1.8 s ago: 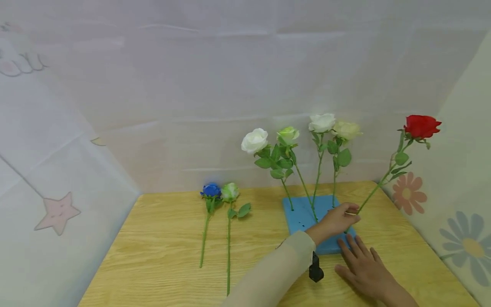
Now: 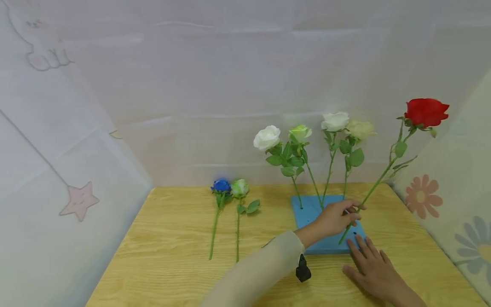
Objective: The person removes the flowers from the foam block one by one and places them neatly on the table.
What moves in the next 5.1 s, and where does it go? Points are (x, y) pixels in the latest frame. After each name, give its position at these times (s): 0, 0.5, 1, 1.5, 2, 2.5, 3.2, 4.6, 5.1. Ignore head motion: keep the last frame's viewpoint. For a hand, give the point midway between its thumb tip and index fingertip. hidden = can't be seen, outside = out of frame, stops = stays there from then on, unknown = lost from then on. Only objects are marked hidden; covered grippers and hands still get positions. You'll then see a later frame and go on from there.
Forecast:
red rose: (393, 161) (367, 164) (349, 164) (321, 167) (287, 165) (247, 165) (204, 174) (193, 191) (191, 201)
left hand: (358, 212) (339, 215) (322, 215) (297, 215) (269, 213) (234, 213) (200, 218) (187, 229) (182, 238)
right hand: (339, 254) (340, 254) (339, 254) (340, 254) (340, 254) (340, 252) (343, 233) (336, 233) (336, 234)

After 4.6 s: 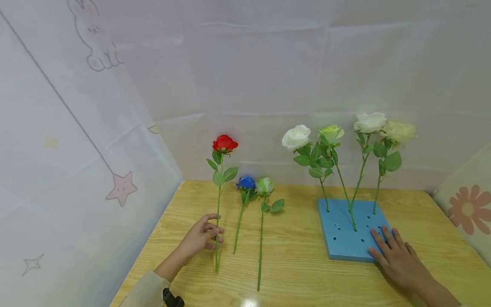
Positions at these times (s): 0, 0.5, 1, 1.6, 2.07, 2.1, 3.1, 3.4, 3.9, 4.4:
red rose: (220, 186) (218, 196) (219, 206) (220, 212) stops
left hand: (213, 222) (208, 230) (207, 238) (207, 243) (206, 243) (206, 243) (226, 227) (251, 224) (295, 209) (313, 192)

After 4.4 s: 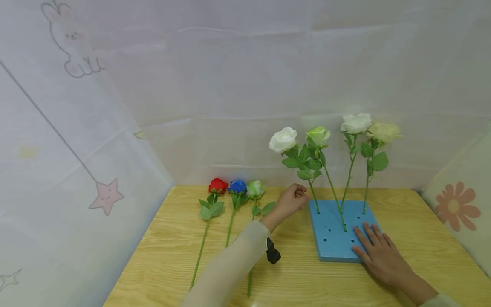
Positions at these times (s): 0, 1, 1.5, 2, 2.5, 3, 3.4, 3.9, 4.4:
leafy white rose: (302, 165) (302, 165) (302, 165) (300, 164) (293, 142) (290, 153) (287, 165) (285, 180) (283, 195)
left hand: (302, 194) (310, 190) (309, 189) (307, 187) (301, 167) (292, 175) (288, 187) (284, 203) (281, 218)

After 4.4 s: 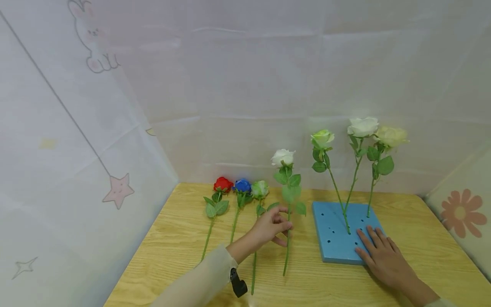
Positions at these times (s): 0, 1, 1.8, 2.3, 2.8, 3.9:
leafy white rose: (289, 194) (282, 215) (280, 221) (282, 218) stops
left hand: (286, 217) (278, 231) (275, 233) (275, 236) (285, 225) (320, 200)

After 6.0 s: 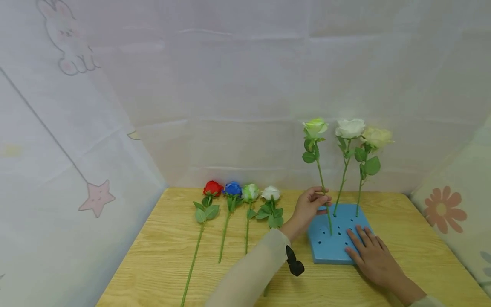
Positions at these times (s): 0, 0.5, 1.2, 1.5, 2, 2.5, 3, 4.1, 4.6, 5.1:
light green rose: (319, 167) (316, 178) (300, 196) (296, 205) (294, 214) (296, 223) (299, 228) (300, 231) (300, 233) (303, 206)
left hand: (322, 193) (315, 199) (298, 212) (295, 218) (293, 226) (294, 234) (295, 236) (296, 237) (294, 236) (303, 227)

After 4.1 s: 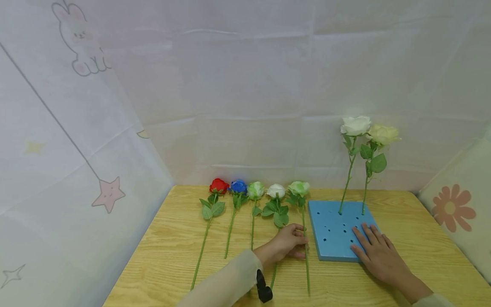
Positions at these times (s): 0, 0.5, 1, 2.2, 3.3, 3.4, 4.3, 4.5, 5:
light green rose: (304, 225) (305, 227) (306, 200) stops
large white rose: (351, 162) (351, 162) (351, 162) (351, 162) (356, 159) (357, 157) (345, 160) (345, 166) (328, 172)
left hand: (301, 234) (299, 233) (308, 224) (335, 192) (345, 188) (346, 186) (340, 190) (337, 195) (320, 204)

